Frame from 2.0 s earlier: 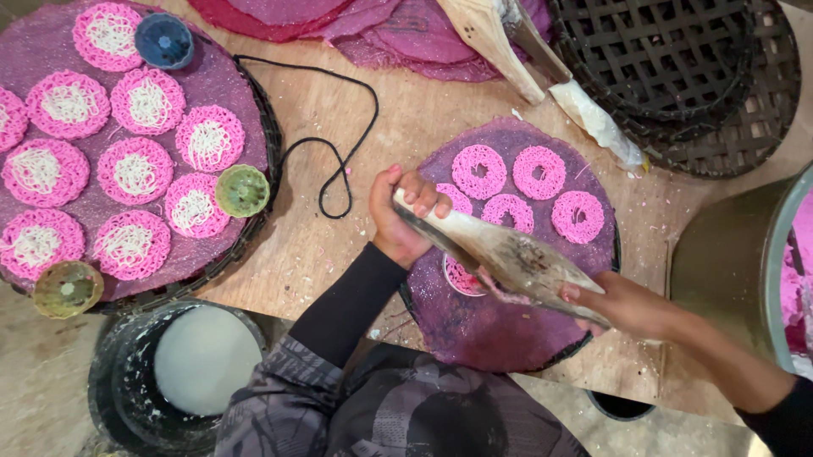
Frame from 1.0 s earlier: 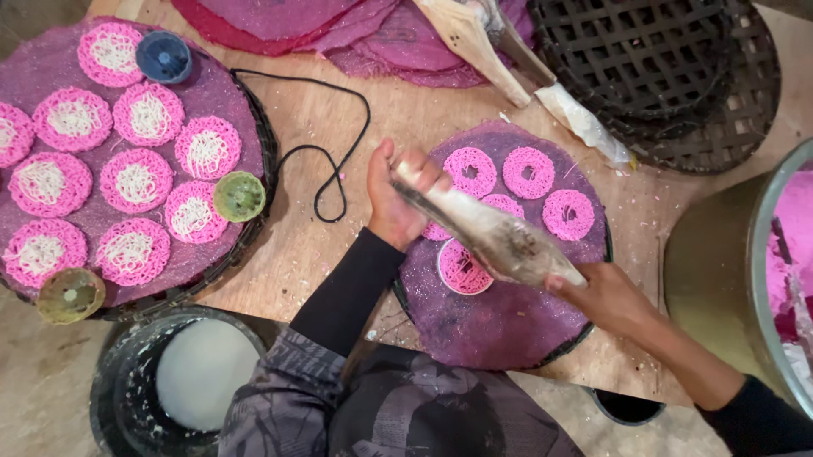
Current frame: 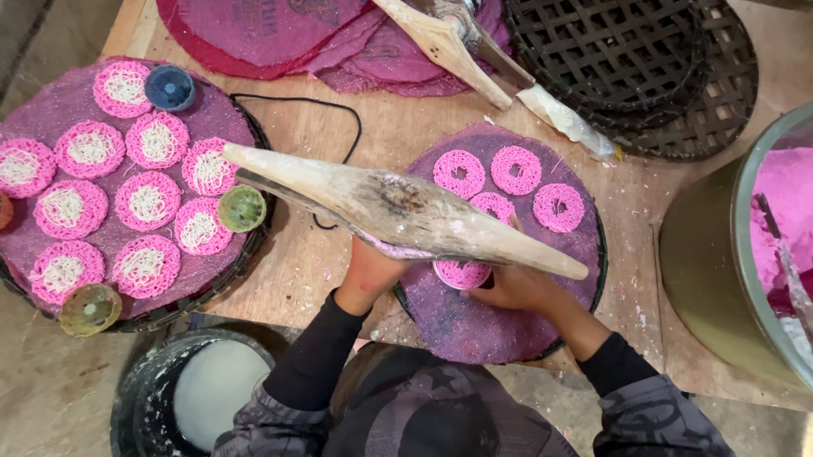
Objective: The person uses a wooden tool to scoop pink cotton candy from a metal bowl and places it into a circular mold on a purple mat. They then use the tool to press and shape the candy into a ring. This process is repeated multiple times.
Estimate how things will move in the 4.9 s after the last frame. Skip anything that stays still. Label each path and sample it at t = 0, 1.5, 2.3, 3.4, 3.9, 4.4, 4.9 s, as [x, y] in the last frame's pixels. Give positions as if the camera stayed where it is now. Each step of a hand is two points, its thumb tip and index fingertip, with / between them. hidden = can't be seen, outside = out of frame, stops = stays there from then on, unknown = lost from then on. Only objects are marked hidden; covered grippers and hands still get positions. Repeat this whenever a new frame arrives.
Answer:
wooden press plunger with white piston: [404, 209] [591, 294] [693, 348] [530, 322] [534, 343] [515, 270] [459, 188]
wooden-handled press barrel with red cylinder: [387, 244] [547, 297] [500, 294] [425, 225] [459, 231] [384, 195] [416, 274]
white ring mold: [462, 265] [465, 326] stops
long spatula with wooden handle: [788, 267] [788, 267] [788, 267] [788, 267] [788, 267] [806, 268] outside
left hand: [431, 241]/[416, 208] [528, 305]/[537, 275] [510, 328]/[514, 299] [460, 261]/[462, 236] [468, 264]/[475, 253] [416, 237]/[415, 222] [396, 227]/[398, 182]
right hand: [467, 293]/[463, 236] [614, 190]/[618, 151] [671, 316]/[705, 307] [555, 347]/[549, 333] [597, 284]/[591, 273] [783, 215]/[796, 194] outside

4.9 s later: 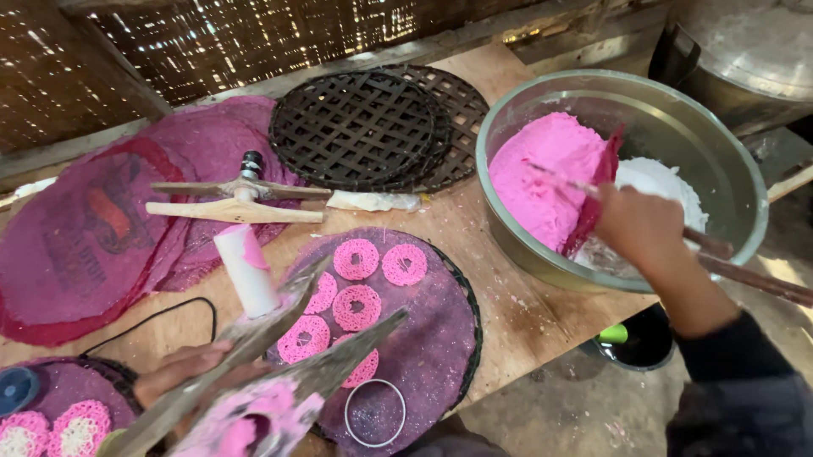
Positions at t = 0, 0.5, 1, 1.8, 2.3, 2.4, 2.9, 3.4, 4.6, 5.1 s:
wooden press plunger with white piston: [260, 328] [311, 325] [342, 282] [230, 293] [240, 292] [280, 318] [398, 364] [405, 320] [468, 280] [337, 334]
wooden-handled press barrel with red cylinder: [260, 419] [339, 410] [391, 346] [303, 314] [203, 354] [159, 362] [250, 319] [327, 394] [428, 299] [317, 367]
long spatula with wooden handle: [622, 206] [591, 189] [649, 260] [471, 331] [580, 233] [592, 220] [587, 231] stops
round woven tray with purple mat and pink rings: [372, 340] [372, 340] [372, 340] [372, 340] [372, 340] [372, 340] [372, 340] [372, 340] [386, 323] [379, 314]
left hand: [213, 395]/[205, 356] [354, 374]/[336, 348] [381, 303]/[352, 289] [286, 284]/[251, 291] [237, 316]/[212, 310] [205, 353]/[195, 325] [275, 310]/[282, 288] [372, 404]/[351, 371] [288, 358]/[280, 370] [128, 343]/[186, 268]
right hand: [608, 206]/[608, 201] [567, 187]/[571, 187] [648, 265]/[647, 258] [482, 340]/[477, 324] [594, 257]/[601, 245] [592, 222]/[600, 212] [428, 326]/[378, 341] [427, 385]/[425, 295] [479, 366]/[453, 343] [421, 362]/[401, 355]

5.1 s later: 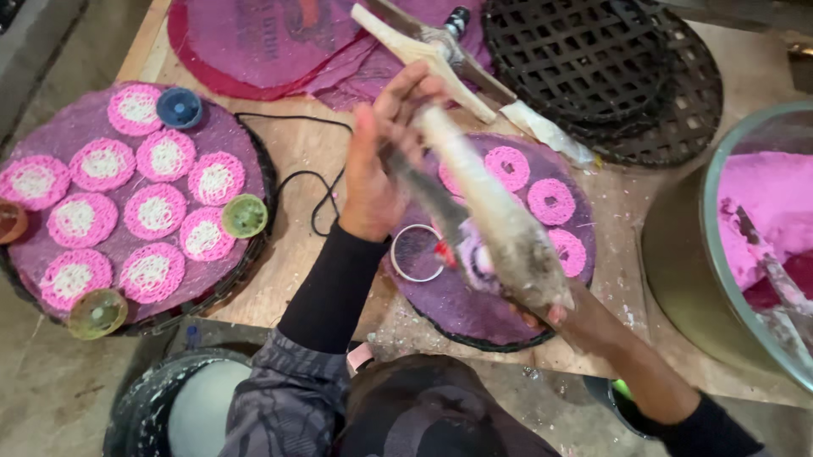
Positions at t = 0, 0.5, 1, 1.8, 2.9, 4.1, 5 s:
wooden press plunger with white piston: [511, 235] [435, 228] [435, 232] [421, 233] [419, 211] [409, 199] [406, 196]
wooden-handled press barrel with red cylinder: [473, 251] [416, 253] [421, 255] [409, 258] [398, 246] [388, 233] [392, 226]
white ring mold: [419, 253] [419, 253] [419, 253] [419, 253] [419, 253] [421, 262] [515, 276]
left hand: [359, 122]/[424, 84] [315, 152]/[339, 181] [327, 163]/[338, 190] [308, 163]/[317, 193] [445, 251]/[431, 197] [432, 226]/[425, 200] [440, 225]/[429, 201]
right hand: [563, 308]/[516, 287] [485, 252]/[482, 280] [480, 255]/[487, 273] [464, 262]/[493, 283] [500, 247]/[462, 267] [428, 290]/[428, 234] [497, 299]/[538, 255]

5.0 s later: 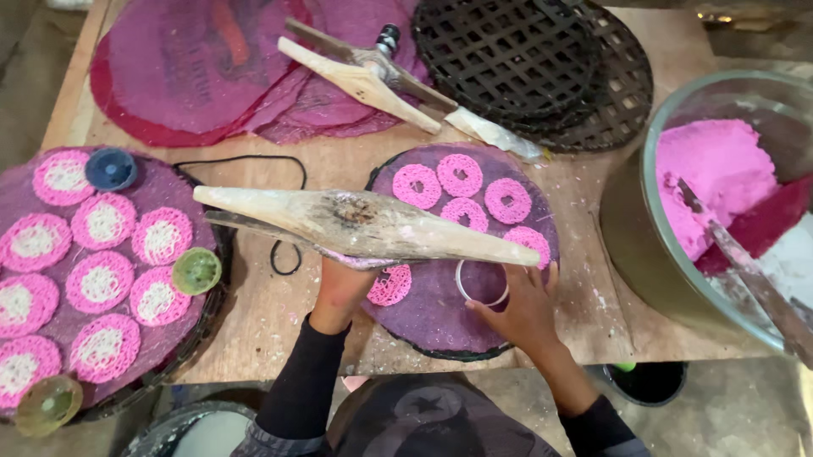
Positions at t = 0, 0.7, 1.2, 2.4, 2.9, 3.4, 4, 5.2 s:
wooden press plunger with white piston: [358, 223] [410, 253] [533, 266] [552, 226] [512, 268] [500, 195] [473, 177] [448, 162]
wooden-handled press barrel with red cylinder: [349, 256] [391, 289] [467, 282] [442, 271] [416, 255] [491, 263] [457, 253] [441, 240]
left hand: [398, 245]/[382, 223] [457, 282]/[454, 255] [459, 285]/[458, 269] [497, 247]/[491, 214] [464, 218]/[460, 209] [501, 236]/[484, 212] [469, 203]/[450, 182] [454, 214]/[436, 197]
right hand: [470, 305]/[501, 254] [585, 245]/[560, 229] [534, 210]/[545, 180] [669, 238]/[649, 248] [550, 256]/[530, 237] [596, 279]/[598, 246] [542, 237]/[545, 228] [535, 229]/[534, 226]

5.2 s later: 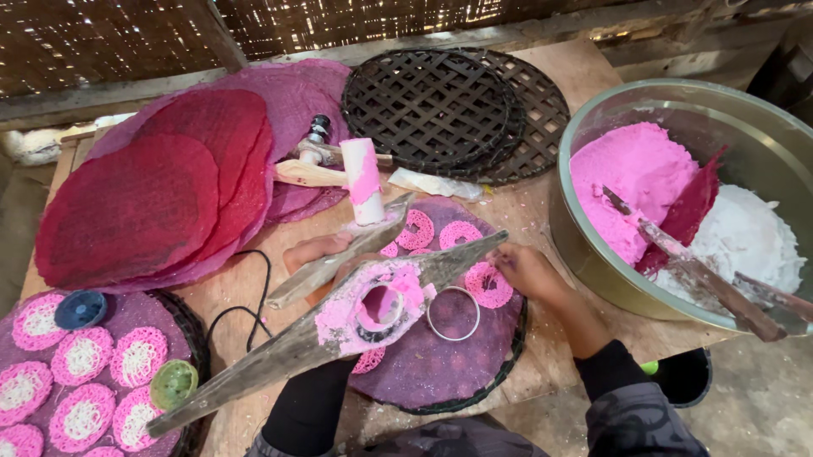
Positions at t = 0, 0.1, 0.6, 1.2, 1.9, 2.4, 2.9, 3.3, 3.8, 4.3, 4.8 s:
wooden press plunger with white piston: [366, 236] [367, 234] [359, 241] [357, 235] [435, 197] [377, 192] [358, 193] [366, 201] [343, 193] [449, 324] [545, 283]
wooden-handled press barrel with red cylinder: [377, 307] [377, 304] [369, 327] [368, 320] [474, 255] [425, 248] [409, 231] [422, 247] [398, 232] [329, 263] [416, 295]
long spatula with wooden handle: [689, 261] [689, 261] [674, 243] [695, 282] [675, 299] [596, 275] [559, 293] [545, 298] [635, 299] [702, 262] [702, 262]
left hand: [384, 280]/[363, 269] [384, 280]/[363, 270] [348, 269]/[329, 259] [342, 270]/[317, 261] [470, 226]/[454, 206] [441, 225]/[410, 208] [411, 230]/[392, 233] [411, 208]/[388, 201] [402, 202]/[378, 198] [371, 293]/[376, 272] [448, 315]/[439, 285]
right hand: [492, 261]/[491, 258] [489, 259]/[488, 255] [640, 199]/[653, 187] [675, 264]/[678, 264] [700, 311]/[695, 291] [603, 287]/[604, 254] [566, 314]/[569, 289] [552, 307]/[556, 294] [628, 311]/[633, 294] [518, 285]/[505, 265] [549, 297]/[522, 270]

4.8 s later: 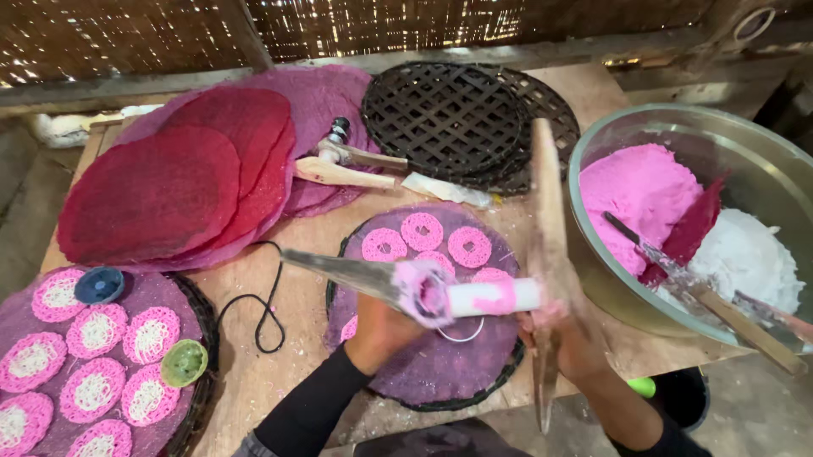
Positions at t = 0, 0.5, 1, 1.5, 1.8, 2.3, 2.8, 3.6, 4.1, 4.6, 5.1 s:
wooden press plunger with white piston: [544, 289] [497, 311] [486, 269] [465, 290] [463, 289] [469, 280] [454, 296] [434, 278] [332, 298] [332, 303] [334, 306]
wooden-handled press barrel with red cylinder: [419, 292] [460, 332] [459, 293] [449, 306] [448, 305] [453, 294] [443, 311] [417, 302] [325, 329] [327, 333] [330, 335]
left hand: [448, 313]/[442, 284] [493, 366]/[473, 338] [338, 208]/[409, 193] [370, 224]/[377, 249] [371, 226]/[376, 250] [383, 225]/[383, 250] [367, 240]/[370, 262] [455, 303]/[442, 261] [371, 313]/[355, 295] [368, 317]/[349, 296] [371, 321]/[352, 300]
right hand: [547, 302]/[522, 277] [497, 363]/[516, 286] [535, 296]/[515, 327] [509, 300]/[508, 330] [504, 301]/[513, 340] [508, 290]/[521, 300] [493, 305]/[518, 336] [486, 333]/[480, 306] [455, 355]/[454, 285] [476, 365]/[483, 319] [459, 356]/[467, 291]

